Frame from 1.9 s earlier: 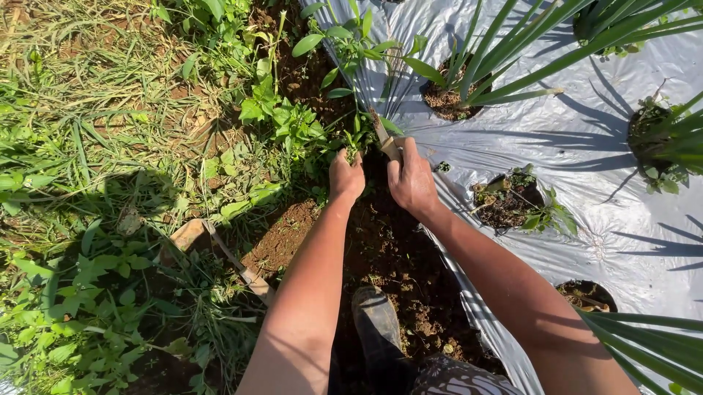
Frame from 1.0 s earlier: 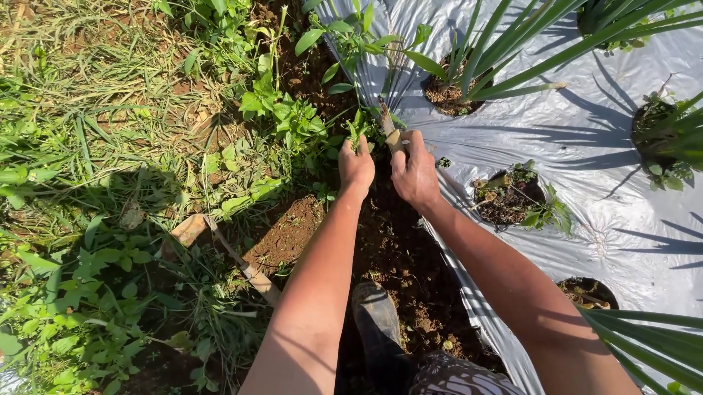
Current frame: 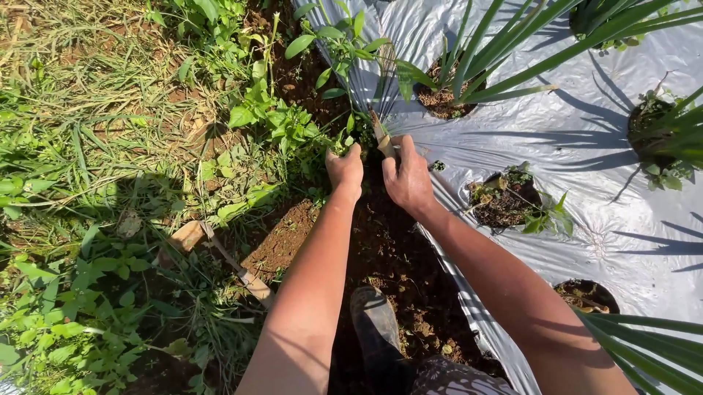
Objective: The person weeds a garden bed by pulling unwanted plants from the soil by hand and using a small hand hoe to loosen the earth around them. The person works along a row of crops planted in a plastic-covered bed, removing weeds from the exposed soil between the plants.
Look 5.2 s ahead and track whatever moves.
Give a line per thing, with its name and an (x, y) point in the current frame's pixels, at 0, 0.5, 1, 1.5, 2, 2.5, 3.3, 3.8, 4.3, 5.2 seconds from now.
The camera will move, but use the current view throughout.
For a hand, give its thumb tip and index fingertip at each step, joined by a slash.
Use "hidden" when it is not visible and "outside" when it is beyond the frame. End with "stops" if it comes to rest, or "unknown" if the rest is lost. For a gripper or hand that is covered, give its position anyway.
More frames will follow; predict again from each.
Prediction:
small knife with wooden handle: (383, 138) (382, 140) (383, 139) (383, 139) (382, 139) (381, 138) (382, 140) (378, 137) (379, 140) (384, 159)
handful of small leafy weeds: (343, 144) (351, 135) (345, 142) (353, 133) (336, 147) (356, 141) (339, 137) (348, 126) (341, 123) (352, 169)
left hand: (360, 148)/(338, 151) (369, 143)/(355, 150) (364, 145)/(339, 152) (371, 142)/(354, 148) (353, 151)/(334, 158) (368, 155)/(353, 154) (352, 140)/(331, 144) (360, 130)/(352, 134) (357, 124)/(335, 134) (351, 183)/(351, 180)
right hand: (391, 161)/(390, 145) (389, 160)/(389, 145) (391, 159)/(390, 145) (389, 162)/(389, 146) (391, 160)/(388, 145) (393, 159)/(390, 146) (392, 160)/(391, 146) (386, 160)/(385, 145) (387, 159)/(386, 144) (391, 184)/(384, 165)

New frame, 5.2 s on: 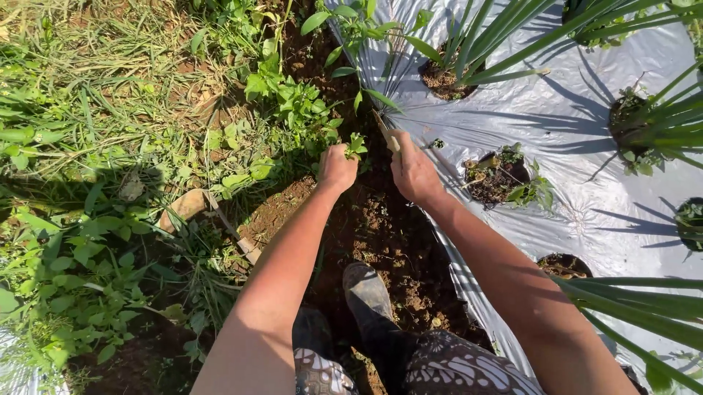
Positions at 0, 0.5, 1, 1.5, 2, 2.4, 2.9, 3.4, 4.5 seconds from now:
small knife with wooden handle: (388, 135) (385, 134) (388, 129) (388, 129) (387, 128) (387, 131) (364, 144) (361, 150) (359, 154)
handful of small leafy weeds: (355, 146) (365, 158) (357, 151) (376, 168) (377, 165) (336, 150) (343, 166) (333, 165) (319, 170)
left hand: (353, 159)/(353, 158) (350, 168)/(356, 161) (356, 171)/(352, 156) (365, 173)/(368, 165) (359, 172)/(369, 159) (335, 166)/(331, 151) (335, 178)/(335, 167) (328, 165)/(327, 169) (323, 182)/(312, 174)
right hand: (393, 159)/(387, 141) (393, 158)/(382, 153) (399, 148)/(392, 154) (399, 148)/(395, 157) (398, 149)/(395, 158) (395, 154)/(382, 152) (369, 166)/(367, 166) (366, 169)/(357, 165) (364, 172)/(354, 168)

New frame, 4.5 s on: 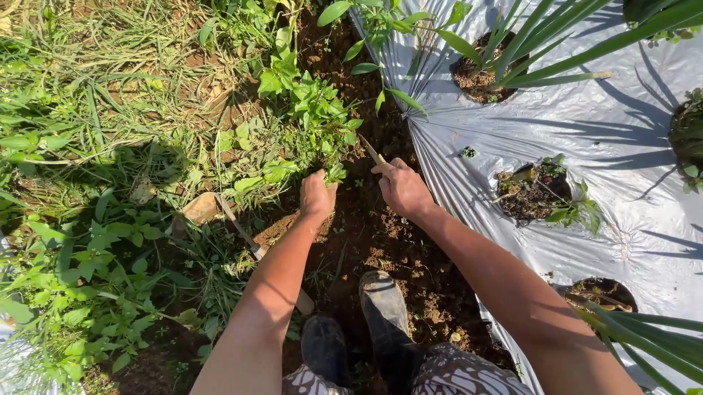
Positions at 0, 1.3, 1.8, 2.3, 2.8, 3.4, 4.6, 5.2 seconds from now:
small knife with wooden handle: (378, 159) (386, 175) (387, 195) (385, 186) (366, 161) (335, 159) (226, 201) (194, 254)
handful of small leafy weeds: (334, 173) (351, 176) (323, 198) (321, 198) (328, 179) (307, 182) (202, 238) (190, 265)
left hand: (338, 187)/(326, 178) (360, 193)/(351, 190) (335, 213)/(312, 203) (327, 215)/(309, 200) (326, 192)/(321, 178) (307, 194)/(300, 180) (213, 247)/(192, 242) (203, 279)/(191, 276)
right hand: (383, 179)/(372, 174) (388, 204)/(382, 195) (402, 227)/(404, 220) (399, 211)/(400, 207) (366, 186)/(370, 184) (341, 179)/(344, 179) (235, 235)/(232, 232) (197, 290)/(198, 281)

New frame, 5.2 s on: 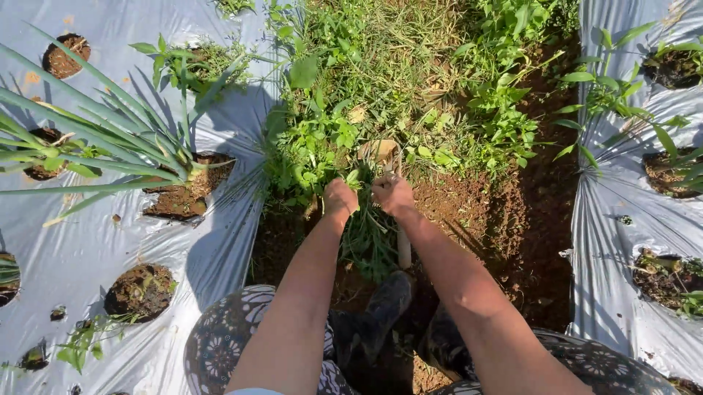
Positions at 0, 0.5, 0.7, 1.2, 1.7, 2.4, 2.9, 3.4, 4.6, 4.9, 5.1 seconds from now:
small knife with wooden handle: (389, 167) (371, 192) (371, 197) (348, 214) (306, 213) (294, 202) (290, 193) (288, 203) (276, 198) (274, 195) (272, 194)
left hand: (356, 194)/(344, 188) (354, 205)/(348, 193) (358, 201)/(357, 198) (334, 213)/(336, 212) (290, 228)/(294, 223) (251, 222)/(247, 213) (271, 197)/(260, 184) (258, 190)/(258, 183) (264, 179)/(252, 172) (266, 177)/(259, 177) (265, 180)/(257, 179)
right hand: (374, 190)/(374, 186) (368, 209)/(378, 182) (368, 213)/(372, 207) (349, 230)/(352, 224) (313, 232)/(312, 226) (293, 216)/(304, 213) (302, 204)/(302, 220) (295, 217)/(290, 225) (280, 203)/(285, 194) (280, 207)/(285, 197) (275, 202)/(282, 194)

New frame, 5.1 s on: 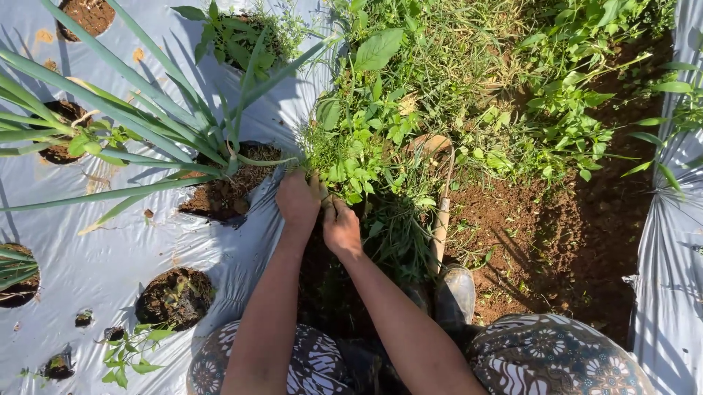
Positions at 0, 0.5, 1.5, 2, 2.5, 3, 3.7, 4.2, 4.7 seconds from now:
small knife with wooden handle: (324, 194) (325, 193) (342, 191) (333, 190) (327, 190) (333, 189) (324, 198) (333, 200) (348, 196)
feathery green weed clump: (313, 147) (308, 148) (304, 147) (300, 152) (301, 154) (307, 156) (302, 160) (302, 167) (323, 190)
left hand: (314, 176)/(304, 174) (312, 174)/(300, 175) (307, 169)/(291, 152) (303, 169)/(288, 165) (303, 171)/(289, 170) (304, 171)/(292, 169) (311, 168)/(294, 171) (312, 177)/(297, 182) (320, 201)/(316, 202)
right hand: (329, 204)/(333, 193) (326, 199)/(332, 191) (347, 202)/(346, 192) (342, 201)/(339, 192) (334, 199)/(334, 189) (337, 194)/(337, 185) (331, 205)/(333, 193) (340, 204)/(340, 194) (352, 203)/(340, 208)

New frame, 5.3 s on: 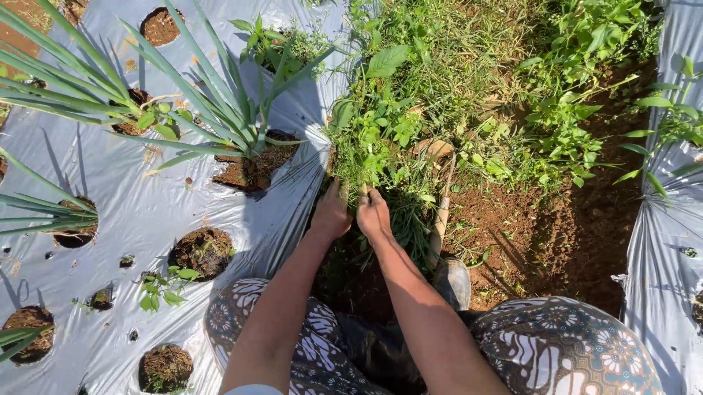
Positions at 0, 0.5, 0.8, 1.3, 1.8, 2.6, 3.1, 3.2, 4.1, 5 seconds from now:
small knife with wooden handle: (364, 191) (373, 182) (383, 171) (385, 162) (371, 156) (363, 155) (359, 151) (359, 151) (358, 152) hidden
left hand: (351, 214)/(342, 215) (327, 180)/(321, 192) (332, 148)/(326, 154) (346, 162)/(335, 162) (341, 171)/(338, 178) (342, 181)/(344, 182) stops
right hand: (358, 198)/(356, 192) (372, 194)/(367, 189) (384, 187)/(379, 177) (389, 180)/(387, 168) (375, 168)/(373, 164) (365, 161)/(362, 158) (358, 154)/(371, 165) (357, 154)/(371, 164) (360, 157)/(373, 163) (360, 151)/(372, 161)

